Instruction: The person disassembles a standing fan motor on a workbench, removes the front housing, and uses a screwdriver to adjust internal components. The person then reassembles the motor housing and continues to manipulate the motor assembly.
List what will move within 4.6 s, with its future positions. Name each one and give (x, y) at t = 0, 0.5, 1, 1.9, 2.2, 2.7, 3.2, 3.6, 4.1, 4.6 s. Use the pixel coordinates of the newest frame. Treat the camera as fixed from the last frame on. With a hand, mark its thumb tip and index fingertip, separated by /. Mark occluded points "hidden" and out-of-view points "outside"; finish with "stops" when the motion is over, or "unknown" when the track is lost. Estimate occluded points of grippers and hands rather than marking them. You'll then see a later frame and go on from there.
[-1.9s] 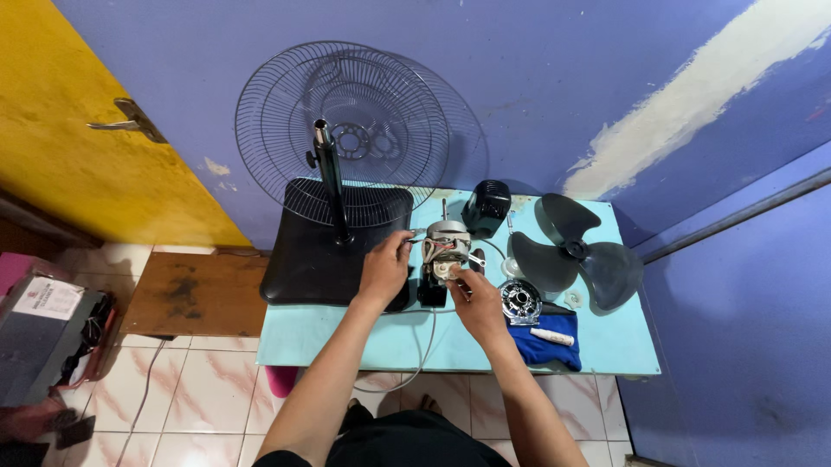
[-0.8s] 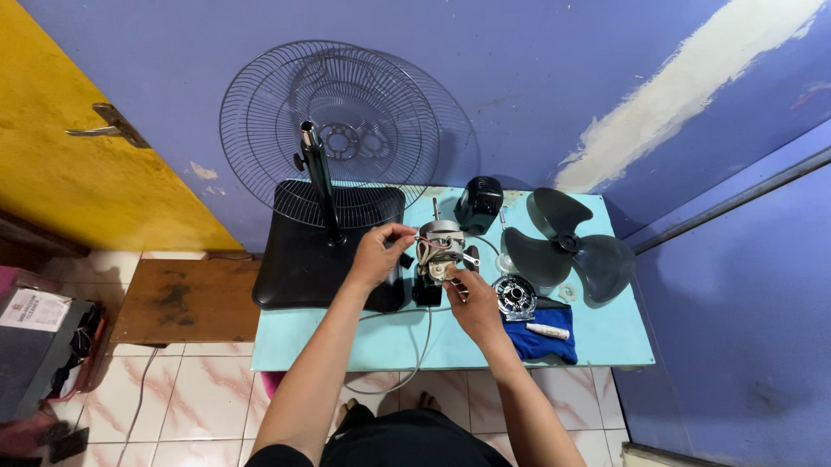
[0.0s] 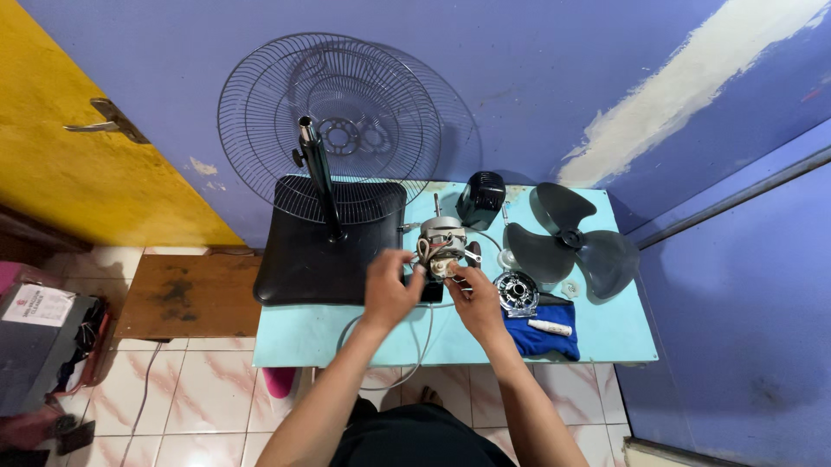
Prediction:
long screwdriver with dark brown handle: (474, 256) (474, 256) (474, 256) (474, 256) (474, 256) (474, 256) (474, 256) (474, 256) (506, 248) (518, 304)
left hand: (419, 268)/(411, 259) (448, 279)/(440, 259) (445, 269)/(437, 253) (439, 263)/(439, 246) (436, 280)/(434, 242) (433, 271)/(433, 244) (447, 254)/(437, 247) stops
right hand: (446, 282)/(451, 267) (456, 280)/(456, 266) (456, 270)/(458, 255) (461, 266)/(457, 255) (456, 266)/(454, 255) (454, 266)/(453, 257) (475, 269)/(470, 257) (479, 320)/(487, 321) (499, 277)/(502, 281) (516, 250)/(513, 255)

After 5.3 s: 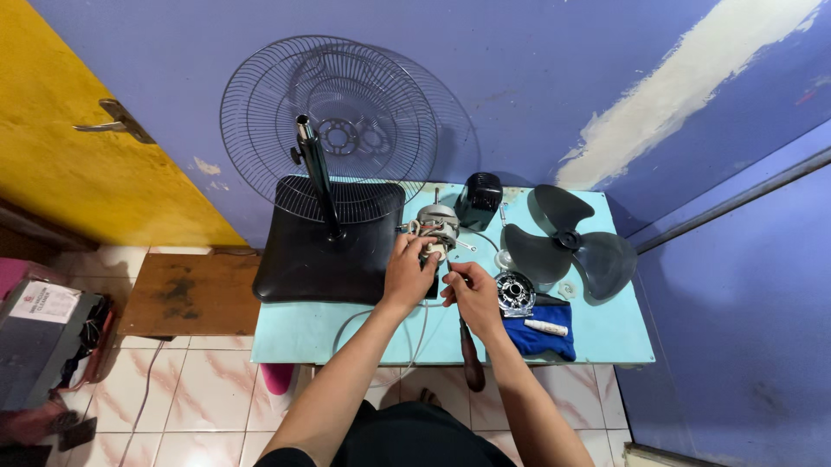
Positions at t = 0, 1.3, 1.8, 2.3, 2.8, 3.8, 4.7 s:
silver fan motor assembly: (436, 231) (435, 228) (431, 222) (428, 217) (422, 211) stops
long screwdriver with dark brown handle: (464, 330) (439, 309) (417, 299) (366, 262) (377, 225) (409, 201) hidden
left hand: (438, 255)/(433, 242) (437, 250)/(432, 239) (431, 256)/(442, 244) (431, 241)/(441, 233) (430, 235)/(421, 205) (432, 234)/(424, 211) (438, 240)/(426, 218)
right hand: (452, 275)/(448, 268) (447, 261)/(445, 258) (443, 254)/(445, 255) (423, 353)/(439, 308) (434, 314)/(452, 295) (448, 301)/(451, 285) (466, 300)/(483, 284)

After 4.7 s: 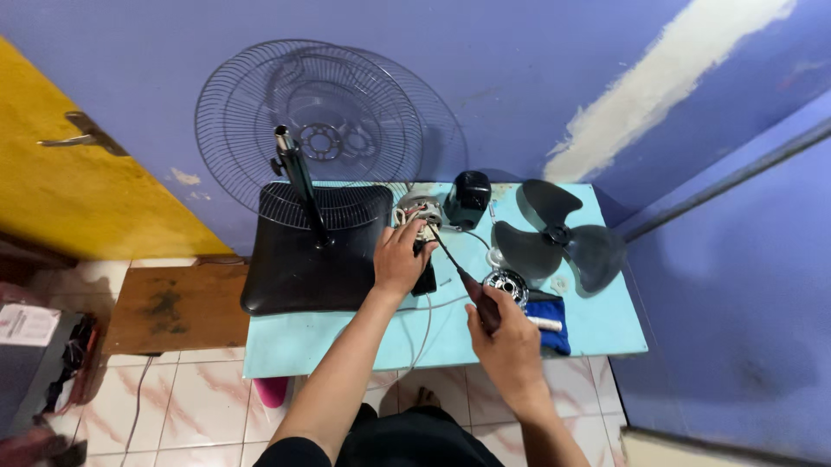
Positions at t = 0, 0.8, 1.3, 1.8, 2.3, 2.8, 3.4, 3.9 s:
long screwdriver with dark brown handle: (465, 279) (465, 303) (465, 306) (465, 311) (462, 315) stops
left hand: (437, 244)/(424, 223) (433, 257)/(431, 242) (434, 261)/(428, 246) (430, 255)/(423, 244) (422, 256)/(428, 213) (425, 254)/(430, 214) stops
right hand: (471, 307)/(487, 290) (477, 336)/(482, 331) (485, 331)/(471, 339) (490, 333)/(468, 338) (488, 338)/(464, 341) (486, 338)/(464, 342) (470, 340)/(467, 335) (462, 345)/(471, 326)

